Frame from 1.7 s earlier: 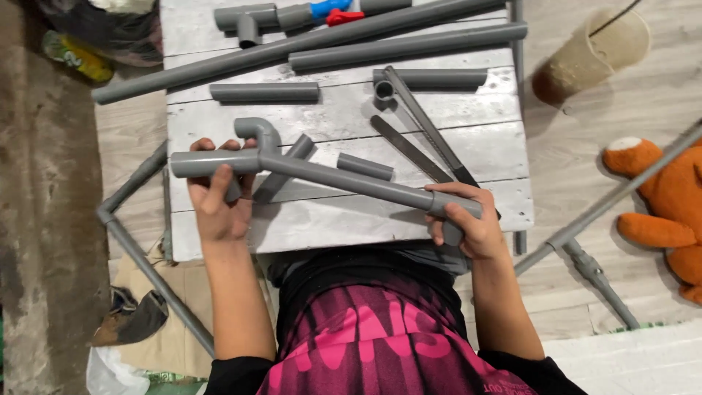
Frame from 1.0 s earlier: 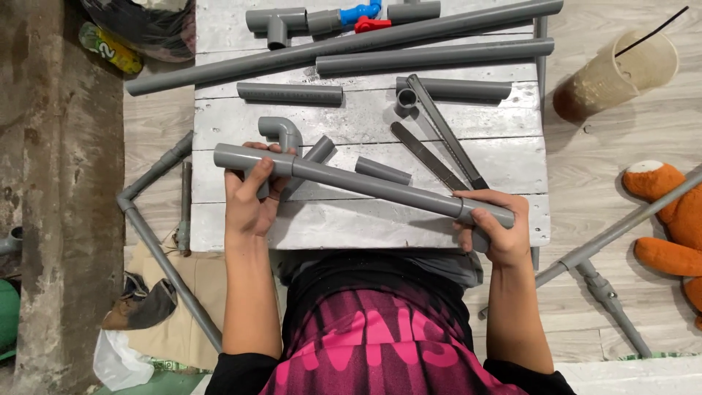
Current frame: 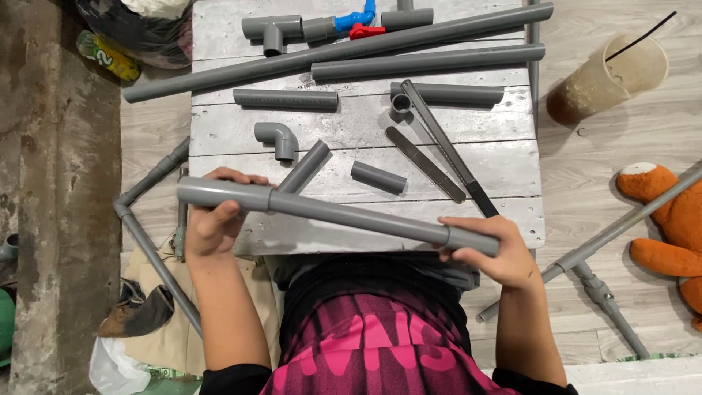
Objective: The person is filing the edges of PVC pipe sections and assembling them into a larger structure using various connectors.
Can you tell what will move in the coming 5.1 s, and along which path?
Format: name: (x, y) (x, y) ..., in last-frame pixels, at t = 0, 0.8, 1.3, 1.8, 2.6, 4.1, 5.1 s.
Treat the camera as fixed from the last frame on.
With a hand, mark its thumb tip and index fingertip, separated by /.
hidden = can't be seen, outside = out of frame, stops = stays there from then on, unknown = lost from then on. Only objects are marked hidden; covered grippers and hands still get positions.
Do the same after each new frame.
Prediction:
long gray PVC pipe with a tee fitting at each end: (342, 215) (323, 232) (339, 214) (349, 236) (349, 238) (269, 198) (257, 164)
medium-length gray PVC pipe section: (285, 100) (285, 100) (285, 100) (285, 100) (285, 100) (373, 142) (427, 181)
left hand: (238, 204)/(243, 184) (239, 236)/(258, 220) (249, 202)/(270, 195) (264, 212)/(283, 207) (269, 226)/(290, 210) (156, 210)/(179, 199) (133, 212)/(154, 195)
right hand: (449, 254)/(439, 223) (425, 256)/(430, 246) (455, 236)/(457, 221) (432, 290)/(461, 289) (442, 279)/(445, 271) (401, 168)/(399, 134) (437, 208)/(443, 183)

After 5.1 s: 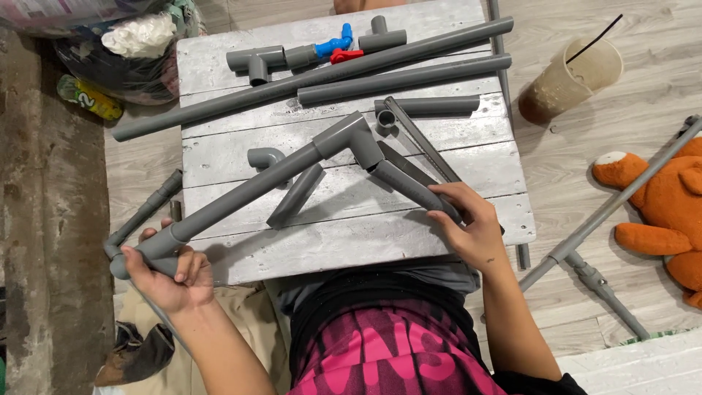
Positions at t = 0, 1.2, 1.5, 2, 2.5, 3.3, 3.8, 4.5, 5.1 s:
long gray PVC pipe with a tee fitting at each end: (247, 191) (330, 153) (324, 153) (331, 158) (326, 162) (316, 161) (312, 157) (307, 160) (299, 165)
medium-length gray PVC pipe section: (415, 191) (463, 178) (462, 183) (468, 193) (465, 194) (450, 184) (445, 177) (441, 184) (432, 186)
left hand: (124, 252)/(145, 232) (208, 184)/(230, 174) (201, 180)/(220, 170) (198, 177)/(223, 168) (195, 179)/(220, 171) (193, 190)/(213, 180) (197, 190)/(215, 180) (176, 192)/(198, 170) (166, 205)/(188, 197)
right hand: (426, 215)/(429, 191) (458, 193)/(454, 168) (446, 196)/(459, 166) (453, 197)/(468, 172) (451, 200)/(467, 178) (438, 196)/(443, 170) (434, 192)/(439, 166) (432, 197)/(434, 170) (423, 202)/(426, 171)

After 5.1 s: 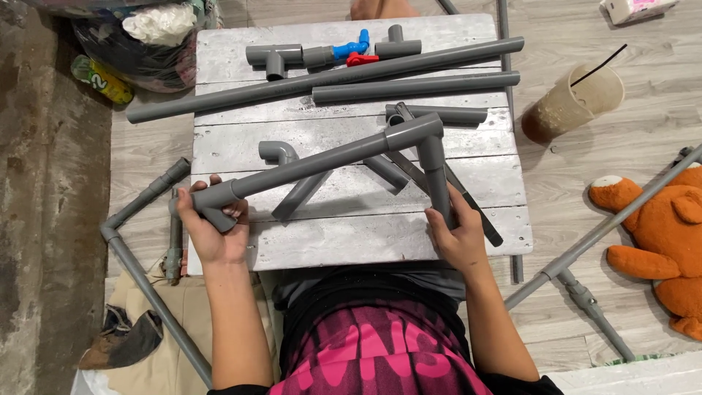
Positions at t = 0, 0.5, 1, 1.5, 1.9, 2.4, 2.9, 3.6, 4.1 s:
long gray PVC pipe with a tee fitting at each end: (310, 165) (229, 139) (228, 109) (247, 80) (335, 70) (366, 72) (387, 86) (406, 91) (433, 90)
medium-length gray PVC pipe section: (439, 193) (401, 166) (388, 145) stops
short gray PVC pipe section: (301, 193) (301, 193) (301, 193) (316, 197) (333, 213) (352, 216) (354, 210) (374, 212) (381, 221)
left hand: (179, 190)/(201, 184) (120, 216)/(137, 210) (135, 210)/(145, 193) (169, 183)/(178, 168) (238, 160)/(249, 154) (292, 169)/(289, 162) (317, 154)/(306, 156) (382, 180)/(366, 106) (385, 193)/(373, 173)
right hand: (429, 208)/(434, 179) (408, 195)/(406, 153) (334, 176)/(321, 161) (323, 208)/(315, 184) (332, 226)/(329, 196) (347, 225)/(350, 194) (346, 215)/(348, 186) (368, 223)/(375, 209) (374, 228)/(379, 224)

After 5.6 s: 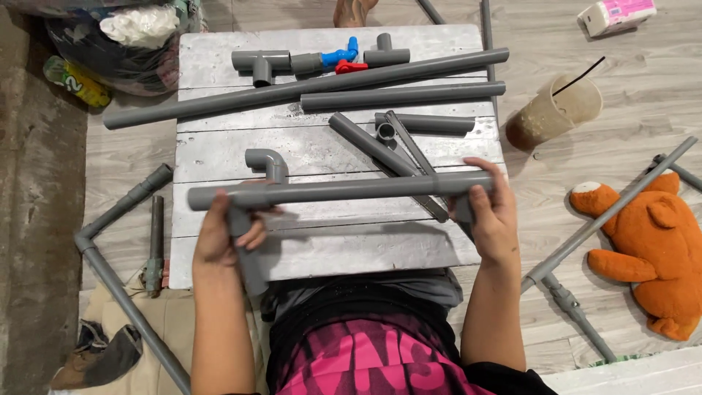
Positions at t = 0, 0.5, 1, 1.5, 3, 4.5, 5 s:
long gray PVC pipe with a tee fitting at each end: (342, 191) (245, 173) (235, 163) (244, 166) (236, 136) (373, 111) (113, 103)
short gray PVC pipe section: (250, 267) (198, 287) (203, 282) (202, 282) (218, 264) (313, 261) (362, 188)
shortest gray PVC pipe section: hidden hidden hidden (336, 284) (365, 188) (360, 195) (360, 195)
left hand: (217, 190)/(264, 178) (116, 220)/(165, 223) (116, 223)/(164, 211) (122, 221)/(177, 198) (121, 217)/(162, 182) (285, 223)/(262, 215) (134, 229)/(161, 269)
right hand: (476, 183)/(466, 158) (430, 167)/(429, 157) (357, 297)/(366, 275) (354, 312)/(343, 291) (369, 217)/(365, 201) (309, 272)/(332, 281) (353, 202)/(372, 190)

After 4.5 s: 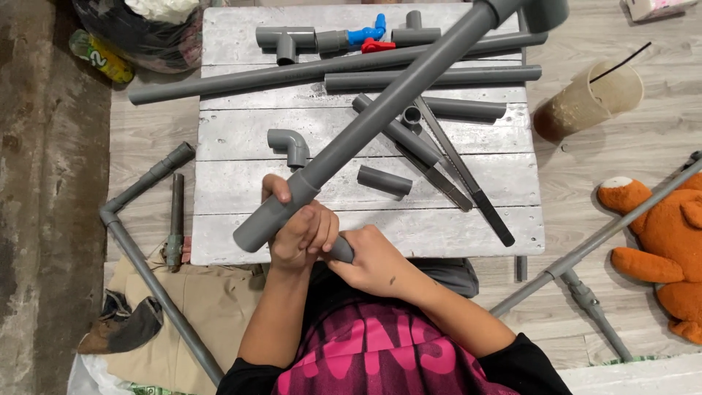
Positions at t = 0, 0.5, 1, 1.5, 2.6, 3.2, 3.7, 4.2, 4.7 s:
long gray PVC pipe with a tee fitting at each end: (400, 93) (138, 79) (226, 64) (299, 65) (394, 81) (423, 98) (448, 147) (356, 216) (272, 215)
short gray PVC pipe section: (332, 246) (384, 174) (377, 151) stops
shortest gray PVC pipe section: (384, 181) (384, 181) (380, 180) (371, 201) (370, 218) (376, 231) (315, 232) (242, 233) hidden
left hand: (306, 206)/(283, 198) (159, 207)/(184, 247) (198, 203)/(184, 145) (256, 171)/(245, 140) (332, 183)/(322, 154) (379, 212)/(358, 187) (344, 235)/(332, 208) (251, 202)/(277, 174) (213, 121)/(205, 135)
right hand: (327, 256)/(349, 266) (373, 188)/(393, 176) (371, 184)/(375, 155) (361, 210)/(362, 180) (347, 228)/(362, 194) (361, 234)/(361, 239) (371, 262)/(361, 227) (488, 295)/(445, 239) (383, 346)/(345, 274)

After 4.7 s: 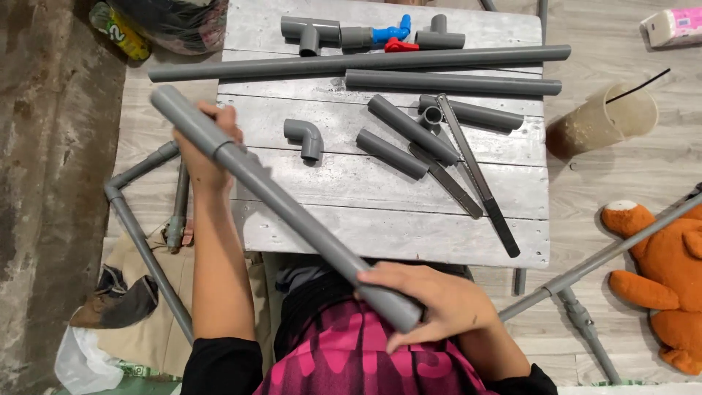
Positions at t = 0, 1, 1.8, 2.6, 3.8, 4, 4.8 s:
long gray PVC pipe with a tee fitting at each end: (291, 212) (261, 222) (353, 63) (367, 74) (379, 82) stops
medium-length gray PVC pipe section: (414, 129) (414, 129) (414, 129) (414, 129) (414, 129) (434, 141) (422, 167)
short gray PVC pipe section: (392, 154) (377, 173) (378, 204) (378, 205) (335, 111) stops
shortest gray PVC pipe section: hidden hidden (274, 129) (289, 121) (329, 130) stops
small hacksaw with black handle: (477, 176) (477, 176) (477, 176) (474, 174) (519, 155) (530, 150) (535, 156)
left hand: (238, 111)/(228, 124) (205, 109)/(202, 129) (273, 75)/(272, 83) (282, 88)/(271, 87) (369, 133)/(379, 99) (386, 127)/(399, 105) (380, 184)/(373, 167)
right hand: (389, 355)/(360, 279) (379, 185)/(375, 185) (389, 217)/(387, 218) (476, 216)/(487, 197) (511, 212)/(528, 190) (522, 209)/(532, 191) (533, 213)/(524, 200)

